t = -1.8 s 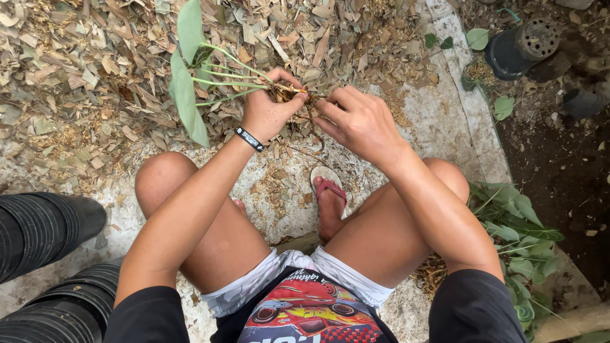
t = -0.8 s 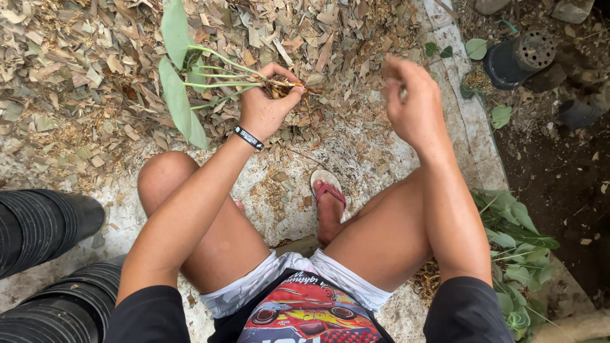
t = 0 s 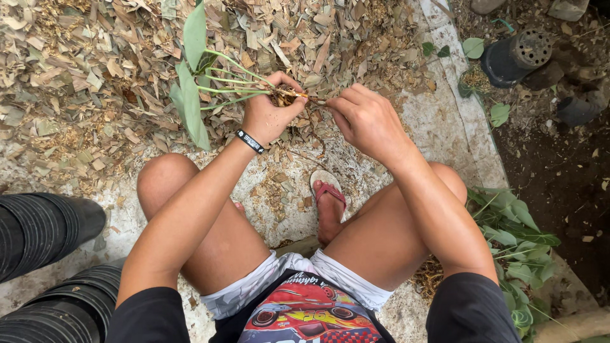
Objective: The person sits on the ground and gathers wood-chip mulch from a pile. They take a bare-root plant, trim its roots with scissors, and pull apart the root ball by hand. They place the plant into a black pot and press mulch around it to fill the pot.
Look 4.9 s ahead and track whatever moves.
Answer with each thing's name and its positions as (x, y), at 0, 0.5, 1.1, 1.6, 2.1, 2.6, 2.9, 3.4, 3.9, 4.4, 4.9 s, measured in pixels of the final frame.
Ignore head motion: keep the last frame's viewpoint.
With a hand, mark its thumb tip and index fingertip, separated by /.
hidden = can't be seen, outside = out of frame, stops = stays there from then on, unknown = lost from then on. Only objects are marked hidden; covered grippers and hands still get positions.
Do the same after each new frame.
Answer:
bare-root plant with heart-shaped veined leaves: (235, 84) (239, 85) (227, 80) (221, 78) (219, 79) (218, 80) (213, 79) (209, 78) (237, 90) (238, 84) (225, 78)
left hand: (303, 98)/(296, 93) (306, 104)/(299, 95) (301, 95)/(293, 88) (293, 86)/(287, 79) (286, 81)/(280, 73) (284, 78)/(277, 71) (281, 74)/(272, 67) (282, 75)/(274, 68) (308, 98)/(301, 91) (303, 93)/(303, 90) (294, 83)/(294, 80)
right hand: (333, 114)/(332, 104) (333, 118)/(336, 111) (445, 63)/(452, 36) (334, 130)/(328, 101) (330, 135)/(330, 113) (328, 128)/(329, 118) (331, 126)/(338, 124) (334, 113)/(340, 112) (311, 111)/(322, 101) (324, 98)/(328, 95) (409, 58)/(431, 24)

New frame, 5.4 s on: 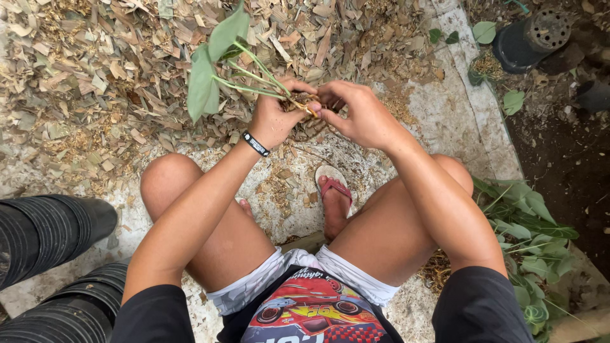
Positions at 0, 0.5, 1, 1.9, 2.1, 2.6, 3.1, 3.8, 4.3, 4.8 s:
bare-root plant with heart-shaped veined leaves: (253, 81) (262, 76) (272, 74) (279, 72) (289, 73) (299, 65) (314, 61) (291, 61) (302, 63) (288, 51)
left hand: (318, 108)/(313, 92) (313, 114)/(313, 98) (316, 116)/(316, 94) (313, 120)/(315, 103) (315, 123)/(319, 108) (310, 117)/(319, 103) (310, 104)/(323, 101) (310, 101)/(316, 94) (314, 109)/(321, 98) (305, 96)/(316, 79)
right hand: (316, 112)/(318, 97) (330, 98)/(326, 87) (327, 109)/(327, 100) (329, 118)/(320, 100) (330, 128)/(321, 105) (330, 117)/(326, 105) (322, 123)/(324, 106) (331, 114)/(317, 91) (327, 118)/(325, 109) (341, 100)/(346, 101)

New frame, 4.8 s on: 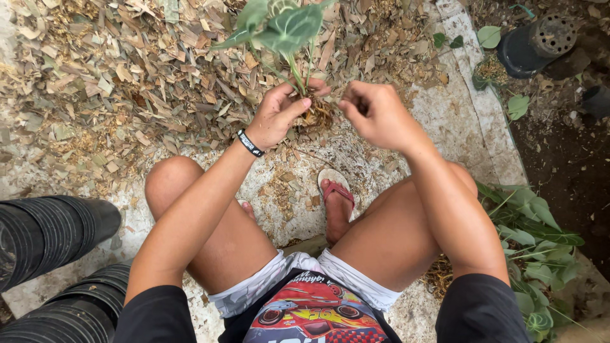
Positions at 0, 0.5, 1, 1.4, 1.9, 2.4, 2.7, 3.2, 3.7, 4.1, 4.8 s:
bare-root plant with heart-shaped veined leaves: (291, 57) (290, 64) (288, 62) (287, 62) (312, 63) (320, 64) (319, 66) (305, 59) (304, 67) (310, 70) (319, 61)
left hand: (308, 102)/(319, 85) (315, 108)/(323, 81) (312, 106)/(318, 83) (310, 102)/(314, 79) (316, 110)/(320, 96) (321, 115)/(319, 95) (317, 106)/(315, 97) (307, 100)/(316, 78) (310, 106)/(320, 86) (313, 113)/(319, 107) (317, 104)/(316, 88)
right hand: (344, 107)/(349, 107) (356, 96)/(350, 84) (335, 114)/(345, 107) (335, 103)/(343, 92) (325, 112)/(330, 92) (327, 108)/(334, 103) (331, 108)/(335, 105) (331, 103)/(328, 94) (321, 106)/(321, 97) (324, 110)/(323, 93) (336, 96)/(340, 95)

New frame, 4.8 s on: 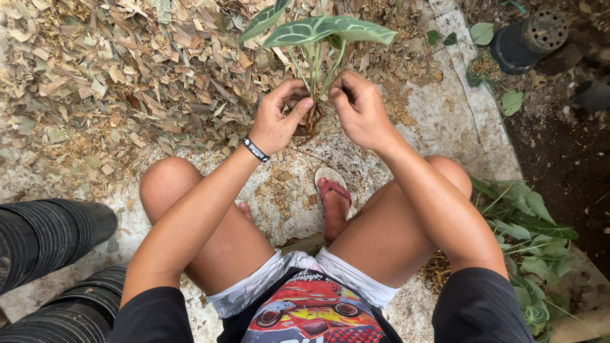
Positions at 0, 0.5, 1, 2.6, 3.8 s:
bare-root plant with heart-shaped veined leaves: (313, 59) (329, 42) (285, 23) (359, 32) (177, 47)
small black plastic pot: hidden hidden outside (97, 154) (267, 159)
left hand: (311, 103)/(310, 87) (310, 98)/(304, 83) (67, 175)/(25, 161) (101, 170)/(106, 165) (189, 84)/(179, 73)
right hand: (330, 94)/(335, 94) (327, 84)/(329, 79) (295, 52)/(293, 43) (346, 64)/(349, 62) (250, 43)/(241, 32)

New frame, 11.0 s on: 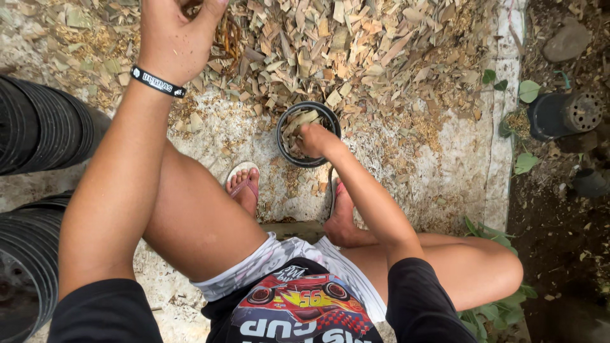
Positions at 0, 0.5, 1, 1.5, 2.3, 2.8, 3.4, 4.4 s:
bare-root plant with heart-shaped veined leaves: hidden (238, 16) (291, 93) (283, 116) (261, 84) (252, 87) (287, 121) (288, 135)
small black plastic pot: (309, 134) (305, 132) (295, 130) (301, 125) (293, 121) stops
right hand: (294, 140)/(296, 136) (324, 135)/(326, 139) (312, 122)/(309, 118) (306, 128)/(314, 110) (308, 121)/(308, 119) (293, 143)/(296, 125) (297, 143)/(297, 121) outside

